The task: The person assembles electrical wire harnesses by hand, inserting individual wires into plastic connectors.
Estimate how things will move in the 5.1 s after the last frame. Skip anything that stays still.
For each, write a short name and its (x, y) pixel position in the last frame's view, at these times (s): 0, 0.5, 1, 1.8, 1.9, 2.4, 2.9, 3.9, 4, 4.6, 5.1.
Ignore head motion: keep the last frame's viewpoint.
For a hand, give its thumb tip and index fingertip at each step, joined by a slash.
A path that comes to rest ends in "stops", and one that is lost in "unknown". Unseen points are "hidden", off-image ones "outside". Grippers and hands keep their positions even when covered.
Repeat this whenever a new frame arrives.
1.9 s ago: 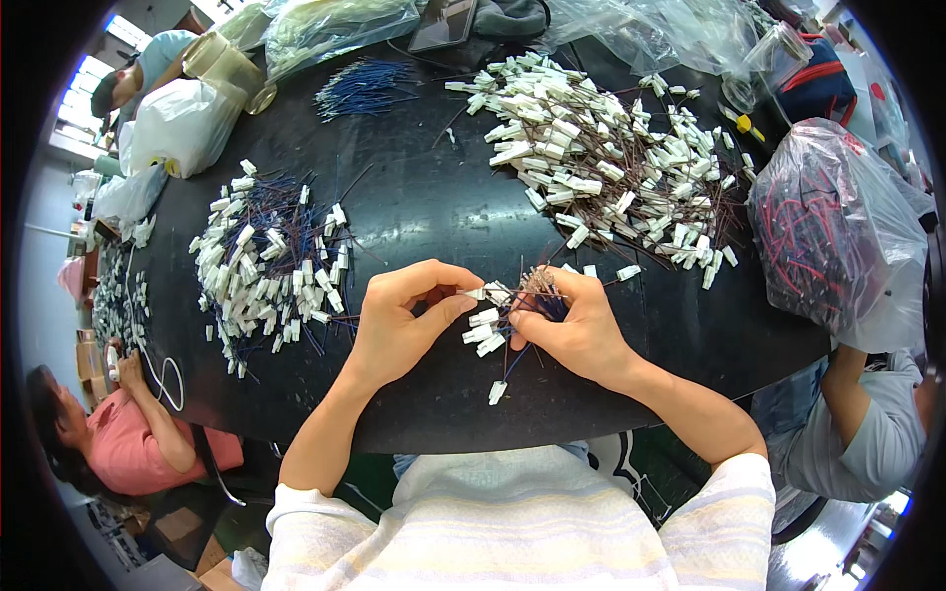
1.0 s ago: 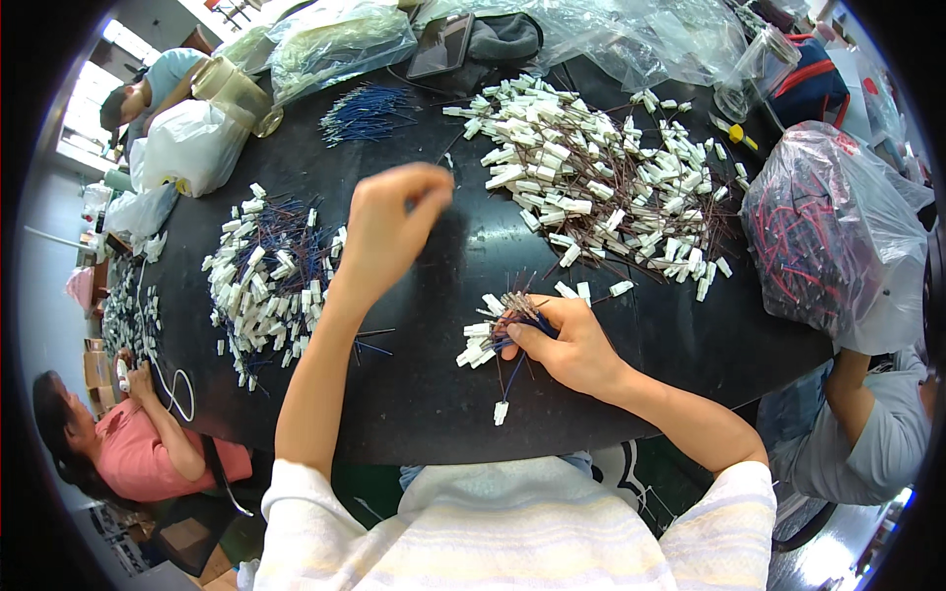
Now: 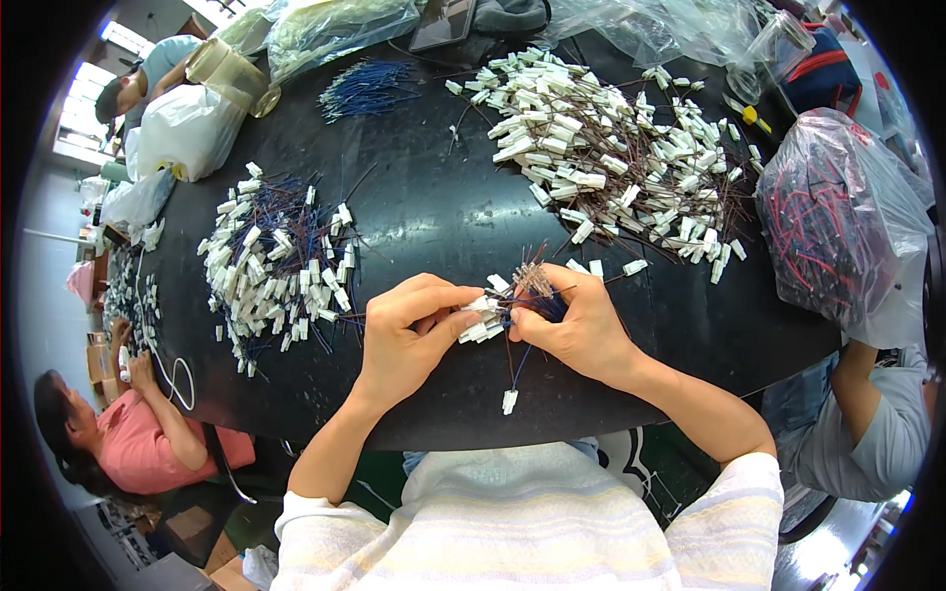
bundle of blue wires: (538, 293) (542, 288) (542, 283) (537, 279) (540, 277) (540, 283) (546, 281) (545, 284) (549, 280) (575, 251) (552, 274)
white connector with brown wire: (477, 304) (491, 306) (497, 302) hidden hidden hidden hidden hidden hidden hidden hidden
white connector with brown wire: (454, 87) (454, 87) (454, 87) (448, 90) (443, 106) (472, 280) (474, 281) hidden hidden hidden hidden
left hand: (470, 315)/(475, 294) (486, 321)/(486, 306) (490, 318)/(490, 304) (444, 91)/(448, 83) (435, 106)/(434, 100) (466, 290)/(471, 270) (458, 291)/(464, 271) (511, 316)/(516, 262) (502, 303)/(513, 270) (368, 222)/(375, 165) (475, 112)/(475, 91)
right hand: (520, 311)/(523, 308) (512, 314)/(513, 310) (521, 307)/(518, 303) (519, 300)/(512, 303) (517, 300)/(510, 303) (516, 303)/(510, 307) (518, 299)/(516, 304) (525, 303)/(513, 306) (525, 299)/(511, 303) (562, 262)/(540, 260) (532, 284)/(524, 284)

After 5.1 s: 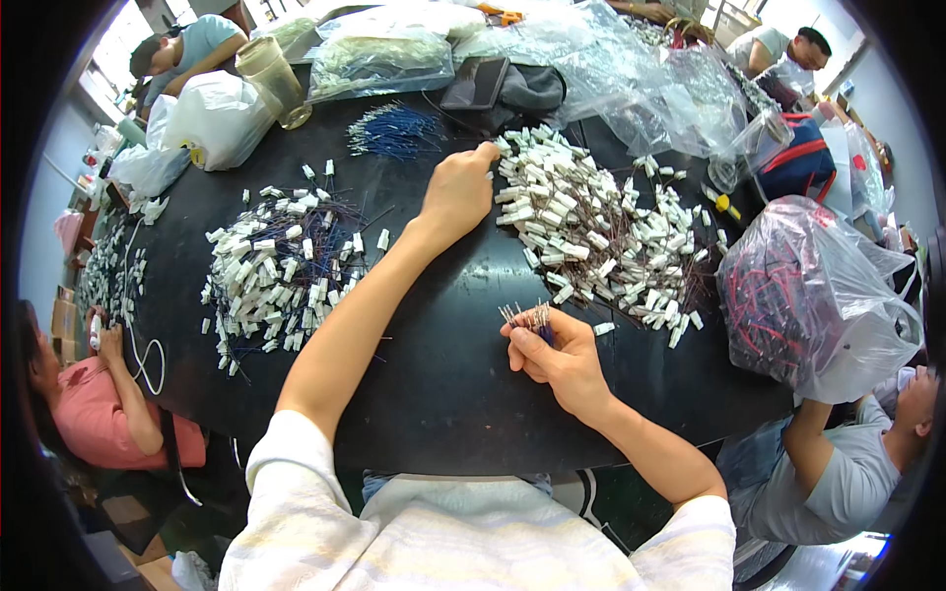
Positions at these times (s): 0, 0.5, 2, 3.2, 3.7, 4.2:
white connector with brown wire: (498, 145) (475, 327) (486, 335) (487, 336) (488, 337) (487, 345)
left hand: (488, 174)/(491, 155) (467, 310)/(468, 317) (484, 303)/(477, 323) (468, 329)/(468, 320) (466, 332)/(468, 325) (465, 341)/(470, 331)
right hand: (517, 333)/(510, 332) (512, 349)/(516, 349) (506, 352)/(509, 350) (504, 342)/(510, 344) (506, 343)/(512, 345) (506, 351)/(511, 351)

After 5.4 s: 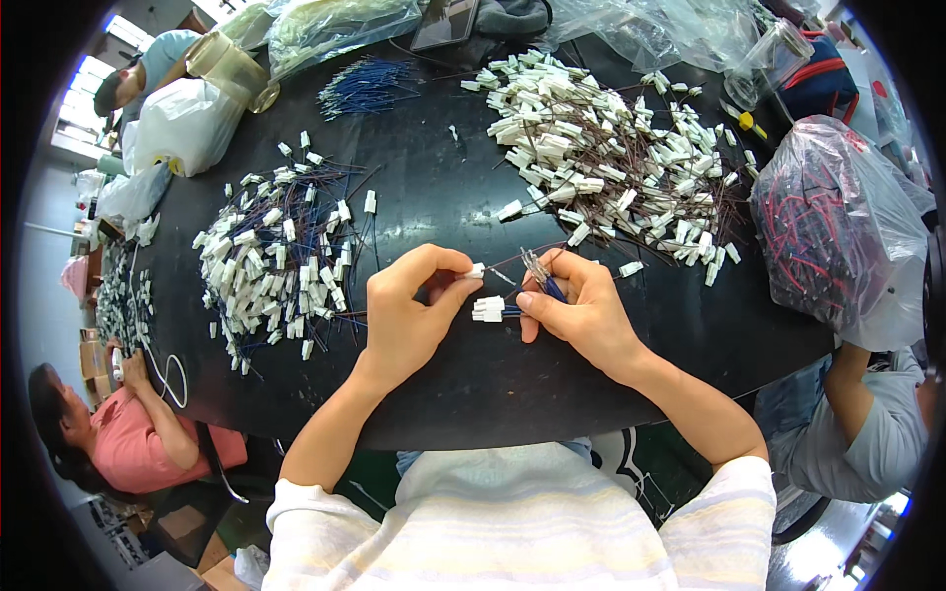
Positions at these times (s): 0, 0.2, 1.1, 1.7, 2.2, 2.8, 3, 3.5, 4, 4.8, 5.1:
white connector with brown wire: (475, 270) (475, 276) (493, 300) (489, 292) hidden hidden hidden hidden hidden hidden hidden
white connector with brown wire: (510, 210) (510, 210) (510, 210) (489, 230) (484, 280) (492, 301) (490, 303) (494, 298) (481, 300) hidden hidden
white connector with brown wire: hidden hidden hidden hidden hidden hidden hidden hidden (500, 134) (490, 279) (493, 289)
left hand: (467, 280)/(460, 265) (470, 285)/(464, 274) (481, 309)/(482, 295) (481, 247)/(480, 229) (474, 289)/(482, 270) (478, 307)/(489, 289) (478, 307)/(489, 288) (488, 303)/(493, 293) (503, 140)/(497, 128) (475, 277)/(488, 271) (480, 287)/(492, 281)
right hand: (522, 297)/(523, 293) (521, 302)/(524, 302) (520, 306)/(520, 302) (523, 301)/(527, 298) (522, 299)/(528, 291) (523, 304)/(527, 301) (521, 305)/(523, 303) (524, 304)/(525, 303) (522, 302)/(516, 307) (520, 297)/(511, 320) (517, 306)/(513, 325)

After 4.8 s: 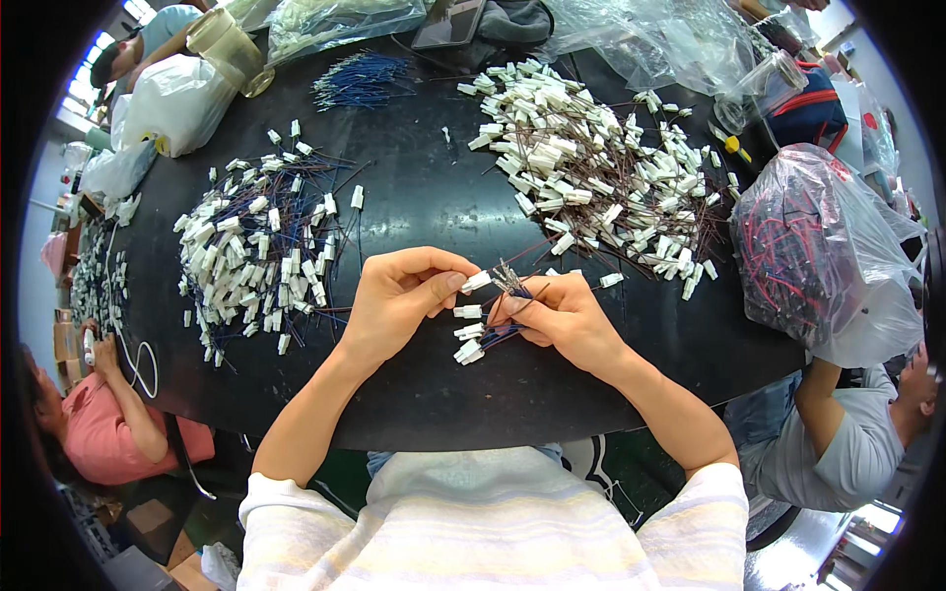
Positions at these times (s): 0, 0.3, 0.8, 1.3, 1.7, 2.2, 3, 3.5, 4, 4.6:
bundle of blue wires: (517, 291) (514, 293) (530, 281) (517, 298) (527, 288) (516, 303) (524, 265) (529, 274) (504, 294) (519, 284)
white connector with brown wire: (476, 281) (478, 291) (476, 287) (481, 293) (485, 301) (492, 301) hidden hidden hidden hidden
white connector with brown wire: hidden hidden hidden hidden hidden hidden hidden (463, 186) (454, 285) (465, 302)
left hand: (462, 277)/(474, 273) (466, 287)/(478, 283) (464, 287)/(476, 283) (469, 289)/(479, 286) (476, 298)/(486, 294) (483, 314)/(483, 301) (229, 215)/(209, 164) (468, 187)/(455, 180) (455, 295)/(451, 278) (465, 310)/(467, 295)
right hand: (506, 300)/(495, 323) (502, 309)/(496, 328) (525, 296)/(517, 301) (511, 313)/(503, 321) (512, 301)/(516, 309) (497, 313)/(501, 310) (523, 281)/(505, 294) (524, 290)/(525, 289) (499, 308)/(491, 306) (505, 303)/(504, 303)

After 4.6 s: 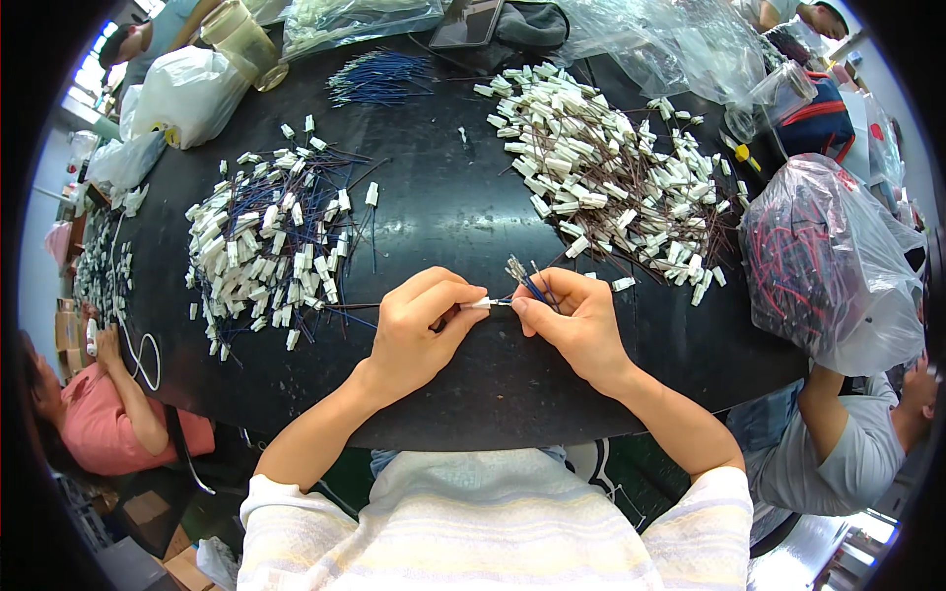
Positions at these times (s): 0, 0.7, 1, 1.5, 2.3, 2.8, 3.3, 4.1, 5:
bundle of blue wires: (532, 287) (532, 293) (530, 293) (545, 281) (534, 293) (525, 295) (525, 296) (511, 315) (521, 308)
white connector with brown wire: (477, 303) (487, 308) (493, 308) (481, 313) (483, 292) (484, 280) (484, 277) hidden hidden
white connector with brown wire: (541, 205) (541, 205) (541, 205) (534, 217) (492, 294) (498, 304) (497, 306) (474, 346) (483, 345)
white connector with brown wire: (624, 282) (624, 282) (624, 282) (624, 282) (624, 282) (624, 282) (624, 282) hidden (468, 298)
left hand: (477, 310)/(480, 296) (487, 315)/(488, 300) (493, 316)/(493, 301) (518, 215)/(529, 204) (478, 301)/(479, 288) (483, 310)/(485, 299) (483, 315)/(487, 307) (590, 274)/(596, 262) (460, 298)/(465, 286)
right hand: (518, 305)/(517, 305) (514, 306)/(516, 311) (516, 303)/(514, 306) (535, 297)/(515, 298) (519, 307)/(518, 304) (517, 313)/(517, 306) (514, 310)/(514, 306) (501, 331)/(502, 315) (510, 323)/(517, 320)

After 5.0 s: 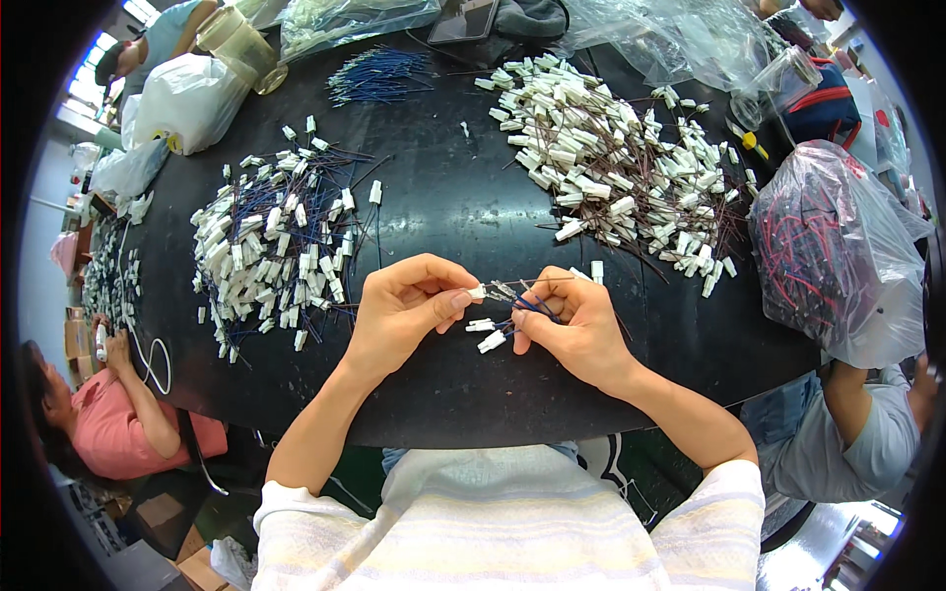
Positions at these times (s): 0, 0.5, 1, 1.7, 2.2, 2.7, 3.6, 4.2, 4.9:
bundle of blue wires: (529, 303) (531, 300) (520, 344) (523, 307) (523, 310) (517, 312) (517, 333) (511, 312) (521, 307)
white connector with brown wire: (475, 294) (494, 312) hidden hidden hidden hidden hidden hidden hidden
white connector with brown wire: (579, 275) (579, 275) (579, 275) (467, 294) (471, 302) (471, 303) hidden hidden hidden
white connector with brown wire: hidden hidden hidden hidden hidden hidden hidden (450, 216) (450, 282)
white connector with brown wire: (597, 270) (597, 270) (597, 270) (597, 270) (597, 270) (597, 270) (597, 270) (409, 299) hidden
left hand: (467, 294)/(472, 282) (485, 319)/(487, 309) (524, 272)/(540, 258) (462, 305)/(461, 286) (458, 313)/(461, 296) (465, 312)/(465, 293) (493, 246)/(510, 236) (450, 219)/(443, 204) (438, 263)/(429, 288)
right hand: (518, 318)/(525, 315) (518, 309)/(517, 309) (509, 349)/(508, 343) (513, 323)/(521, 317) (514, 326)/(521, 315) (515, 326)/(522, 322) (501, 339)/(502, 326) (511, 324)/(509, 321) (509, 316)/(514, 310)

